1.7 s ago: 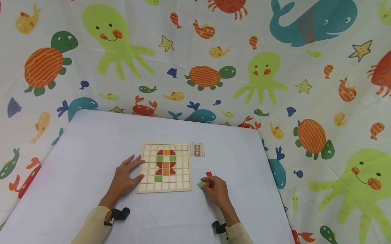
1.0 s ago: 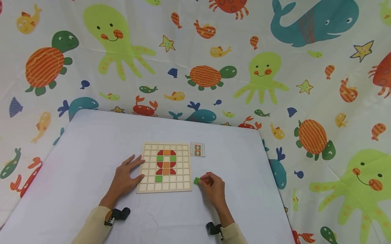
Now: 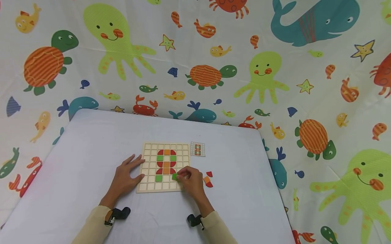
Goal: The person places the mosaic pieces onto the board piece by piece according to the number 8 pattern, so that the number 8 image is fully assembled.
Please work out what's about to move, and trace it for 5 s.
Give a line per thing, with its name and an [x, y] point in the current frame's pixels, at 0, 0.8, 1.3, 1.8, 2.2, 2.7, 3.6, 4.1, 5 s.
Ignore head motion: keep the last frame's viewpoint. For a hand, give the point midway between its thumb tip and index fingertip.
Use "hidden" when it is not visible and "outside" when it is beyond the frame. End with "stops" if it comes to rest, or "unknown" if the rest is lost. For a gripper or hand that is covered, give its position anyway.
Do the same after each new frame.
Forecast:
red quarter-circle tile: [210, 174] [210, 174] [210, 174] [210, 174] [208, 173] [196, 173] [164, 185] [159, 185] [158, 186]
right hand: [173, 175] [171, 177] [190, 172] [207, 173] [206, 173] [194, 172] [162, 184] [157, 185] [162, 183]

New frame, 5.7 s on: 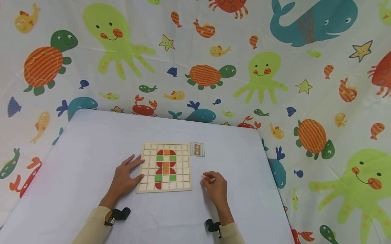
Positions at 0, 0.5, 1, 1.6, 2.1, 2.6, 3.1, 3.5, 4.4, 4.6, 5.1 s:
orange square tile: [206, 179] [206, 180] [204, 178] [203, 180] [203, 180] [199, 180] [187, 180] [174, 184] [165, 185] stops
right hand: [199, 179] [204, 179] [201, 179] [199, 179] [200, 180] [198, 180] [185, 180] [172, 183] [163, 184] [163, 184] [174, 181]

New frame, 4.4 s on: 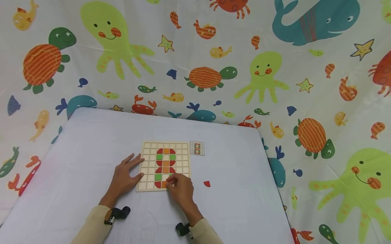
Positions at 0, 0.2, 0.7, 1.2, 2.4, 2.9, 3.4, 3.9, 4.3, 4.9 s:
red quarter-circle tile: [207, 184] [207, 184] [207, 184] [207, 184] [191, 178] [179, 183] [179, 183] [175, 183] stops
right hand: [162, 183] [162, 183] [174, 180] [202, 182] [188, 179] [175, 183] [174, 182] [171, 182] [169, 183] [168, 183]

